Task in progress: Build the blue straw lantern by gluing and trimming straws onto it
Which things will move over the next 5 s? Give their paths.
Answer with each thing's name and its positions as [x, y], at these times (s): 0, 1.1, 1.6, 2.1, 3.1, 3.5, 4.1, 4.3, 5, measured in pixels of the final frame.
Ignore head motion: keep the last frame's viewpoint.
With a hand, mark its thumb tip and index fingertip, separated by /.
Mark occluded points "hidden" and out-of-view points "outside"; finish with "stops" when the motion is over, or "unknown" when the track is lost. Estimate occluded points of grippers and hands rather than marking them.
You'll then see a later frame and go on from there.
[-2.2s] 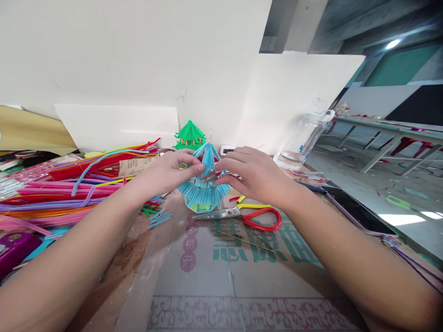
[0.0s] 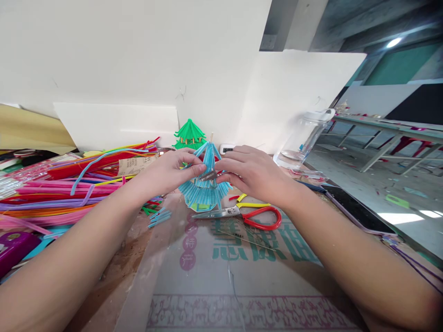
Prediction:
small blue-handled cutting pliers: [221, 173] [222, 173] [224, 173] [223, 173] [230, 167] [292, 195] stops
left hand: [209, 167]/[204, 174] [209, 167]/[204, 173] [209, 167]/[203, 174] [209, 167]/[203, 174] [205, 169]/[203, 175] [205, 181]/[203, 166] [181, 163]/[176, 166] [179, 185]/[175, 170] [140, 210]/[151, 209]
right hand: [218, 176]/[217, 174] [217, 178]/[217, 173] [217, 180]/[218, 173] [217, 180]/[218, 172] [225, 173]/[224, 165] [244, 162]/[242, 157] [242, 175]/[239, 174] [242, 191]/[238, 187] [241, 196]/[237, 196]

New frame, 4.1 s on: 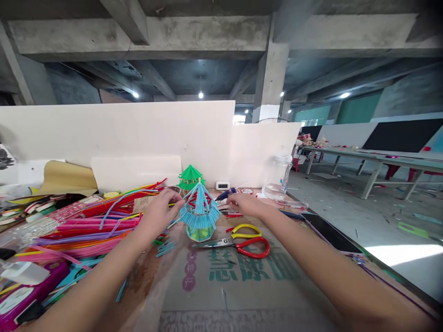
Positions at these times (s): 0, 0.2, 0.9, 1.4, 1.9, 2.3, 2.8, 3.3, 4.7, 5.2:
long light blue straw: hidden hidden hidden hidden hidden hidden [130, 231] [185, 219] [237, 233] [245, 235]
left hand: [186, 201]/[182, 203] [184, 216]/[181, 206] [153, 239]/[161, 239] [151, 222]/[161, 217] unknown
right hand: [231, 207]/[229, 207] [231, 221]/[229, 218] [231, 225]/[230, 226] [232, 226]/[229, 227] [232, 226]/[229, 227] [232, 226]/[229, 227] [232, 226]/[229, 227] [228, 203]/[227, 210] [224, 204]/[232, 212] [233, 198]/[235, 195]

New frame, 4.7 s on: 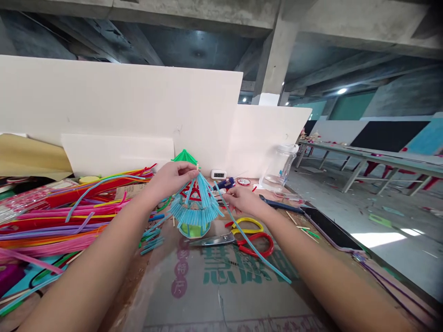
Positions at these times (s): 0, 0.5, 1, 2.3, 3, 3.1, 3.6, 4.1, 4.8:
long light blue straw: [242, 234] [252, 237] stops
dark blue hot glue gun: [226, 184] [227, 184] [236, 174] [253, 182] [252, 183] stops
left hand: [201, 172]/[198, 175] [199, 171]/[197, 174] [198, 174]/[200, 173] [207, 180]/[210, 175] stops
right hand: [223, 195]/[230, 204] [231, 188]/[232, 185] [235, 182]/[237, 183] [241, 191]/[238, 188] [239, 192]/[240, 189] [238, 192]/[240, 188] [237, 193]/[239, 190] [237, 195]/[232, 188] [240, 196]/[233, 189]

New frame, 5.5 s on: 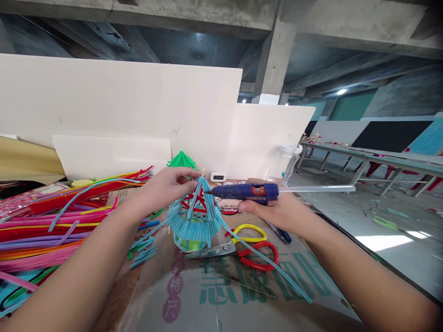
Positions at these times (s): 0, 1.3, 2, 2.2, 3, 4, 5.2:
right hand: [238, 205]/[233, 194] [234, 215]/[227, 200] [241, 219]/[230, 206] [241, 219]/[227, 202] [240, 221]/[227, 202] [238, 219]/[231, 204] [239, 198]/[237, 191]

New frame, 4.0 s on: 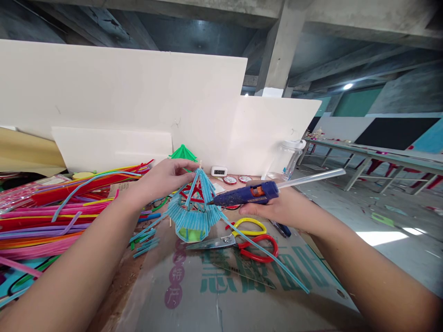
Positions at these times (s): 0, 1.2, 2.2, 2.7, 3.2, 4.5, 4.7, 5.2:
long light blue straw: [256, 244] [256, 244] [256, 244] [256, 244] [259, 248] [246, 229] [254, 236] [239, 231]
dark blue hot glue gun: hidden hidden [239, 181] [226, 184] stops
left hand: [199, 176]/[202, 170] [205, 179]/[210, 174] [200, 183]/[205, 175] [195, 185]/[200, 177] [190, 186]/[196, 181] [200, 163]/[201, 165] [205, 164]/[208, 163] [153, 131]/[156, 130]
right hand: [240, 212]/[233, 197] [242, 191]/[239, 185] [234, 185]/[235, 186] [233, 188]/[234, 183] [223, 226]/[227, 221] [217, 197]/[217, 204] [217, 189]/[209, 187] [218, 179]/[219, 182]

